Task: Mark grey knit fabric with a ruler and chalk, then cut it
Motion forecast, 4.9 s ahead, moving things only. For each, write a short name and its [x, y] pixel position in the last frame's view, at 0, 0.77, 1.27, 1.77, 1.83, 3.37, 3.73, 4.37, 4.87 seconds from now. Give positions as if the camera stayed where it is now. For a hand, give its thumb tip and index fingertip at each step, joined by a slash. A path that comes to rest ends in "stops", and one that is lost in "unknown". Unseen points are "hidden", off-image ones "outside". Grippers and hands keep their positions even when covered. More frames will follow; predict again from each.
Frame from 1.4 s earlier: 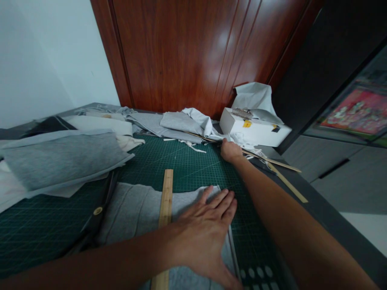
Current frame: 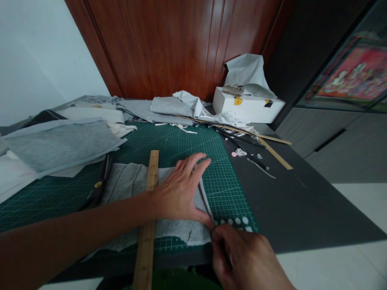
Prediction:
grey knit fabric piece: [154, 205] [157, 201] [160, 202] [160, 202] [160, 203] [164, 189] [168, 184] [167, 185] [178, 182]
left hand: [215, 225]/[210, 161] [204, 196]/[211, 176] [203, 196]/[204, 189] [111, 168]/[91, 172] [114, 172]/[95, 173] [135, 166]/[118, 166] [142, 161]/[124, 162] [147, 156]/[132, 161] [156, 155]/[141, 158]
right hand: [221, 245]/[214, 250] [234, 215]/[233, 223] [198, 161]/[206, 166] [203, 162]/[207, 164] [203, 162]/[207, 164] [209, 155]/[212, 157] [215, 149]/[217, 152] [211, 166]/[214, 173] [222, 165]/[225, 172]

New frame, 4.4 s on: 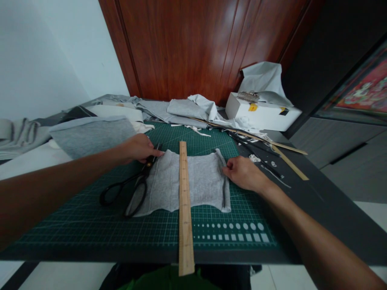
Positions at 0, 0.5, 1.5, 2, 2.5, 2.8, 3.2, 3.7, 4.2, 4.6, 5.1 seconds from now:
grey knit fabric piece: [184, 182] [196, 181] [204, 174] [204, 176] [198, 180] [198, 182] [201, 182] stops
black tailor's scissors: [141, 176] [141, 176] [141, 176] [141, 176] [141, 176] [150, 178] [146, 177] [186, 188] [177, 181] [159, 178] [159, 178]
left hand: [166, 153]/[153, 157] [174, 153]/[160, 155] [247, 212]/[244, 171] [232, 180]/[225, 175] [169, 158]/[163, 154] [169, 165]/[160, 155] [157, 166]/[157, 158] [193, 174]/[193, 164] [176, 160]/[171, 151] [161, 158]/[163, 158] [160, 151]/[163, 149]
right hand: [225, 168]/[228, 175] [236, 169]/[239, 176] [252, 145]/[247, 153] [223, 158]/[222, 161] [223, 163]/[223, 164] stops

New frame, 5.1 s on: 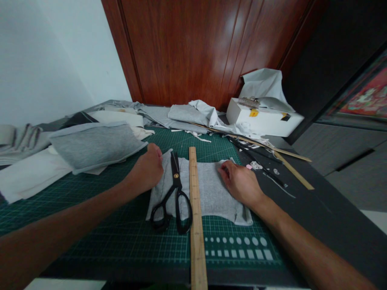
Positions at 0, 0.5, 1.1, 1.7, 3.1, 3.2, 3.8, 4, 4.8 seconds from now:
grey knit fabric piece: [202, 190] [195, 188] [183, 188] [186, 188] [187, 186] stops
left hand: [159, 157]/[162, 156] [153, 162]/[156, 156] [164, 154]/[167, 148] [221, 186]/[224, 173] [243, 225]/[230, 165] [243, 223]/[230, 165] [237, 211]/[228, 162] [233, 200]/[228, 162] [215, 185]/[226, 171]
right hand: [221, 170]/[224, 171] [218, 179]/[228, 170] [217, 181]/[229, 174] [224, 181]/[227, 171] [238, 162]/[230, 159] [239, 163]/[230, 160] [225, 183]/[233, 192] [225, 187]/[226, 192] [231, 173]/[229, 179]

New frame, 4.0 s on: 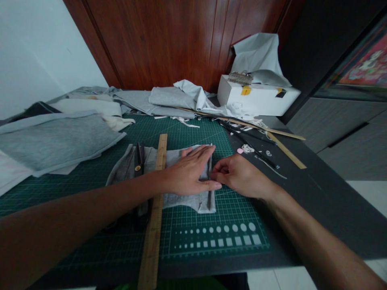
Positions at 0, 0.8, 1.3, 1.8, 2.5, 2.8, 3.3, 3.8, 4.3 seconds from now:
left hand: [220, 189]/[215, 149] [201, 175]/[214, 158] [200, 184]/[215, 151] [221, 197]/[219, 151] [224, 200]/[216, 145] [223, 213]/[215, 141] [213, 213]/[212, 187] [223, 221]/[233, 207] [238, 260]/[238, 207]
right hand: [212, 176]/[213, 181] [218, 161]/[217, 167] [217, 164]/[215, 166] [219, 159]/[218, 161] [207, 175]/[207, 169] [215, 204]/[205, 157] [217, 190]/[211, 159] [216, 175]/[211, 159] [215, 170]/[211, 162]

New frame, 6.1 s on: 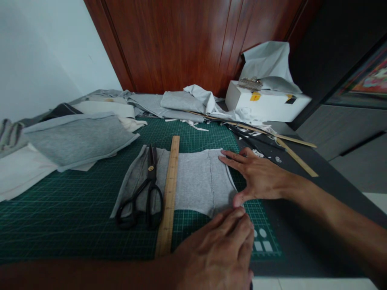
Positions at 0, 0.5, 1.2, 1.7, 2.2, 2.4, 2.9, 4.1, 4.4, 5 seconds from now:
left hand: [256, 273]/[254, 228] [260, 272]/[258, 232] [230, 187]/[235, 179] [238, 208]/[229, 157] [224, 189]/[231, 165] [233, 194]/[233, 159] [224, 211]/[218, 154] [214, 191]/[226, 148] [215, 191]/[224, 145] [160, 164]/[180, 169]
right hand: [231, 204]/[218, 158] [235, 205]/[218, 159] [237, 208]/[226, 161] [229, 185]/[236, 142] [196, 189]/[207, 153] [210, 179]/[212, 153] [205, 232]/[211, 156] [231, 227]/[215, 161] [230, 224]/[213, 158] [230, 228]/[216, 157]

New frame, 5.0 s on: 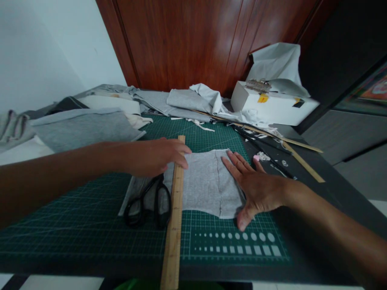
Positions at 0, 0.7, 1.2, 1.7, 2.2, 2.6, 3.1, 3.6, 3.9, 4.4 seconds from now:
grey knit fabric piece: [187, 182] [187, 182] [187, 182] [187, 182] [187, 182] [187, 182] [185, 181] [187, 181] [184, 180] [180, 179]
straight wooden ruler: [177, 202] [200, 198] [234, 199] [227, 199] stops
left hand: [168, 162]/[188, 168] [194, 169]/[193, 179] [228, 183]/[234, 169] [229, 192]/[230, 171] [226, 197]/[227, 165] [192, 156]/[194, 136] [161, 153]/[149, 163] [159, 153]/[154, 156] [148, 153]/[146, 155] [146, 153]/[143, 155]

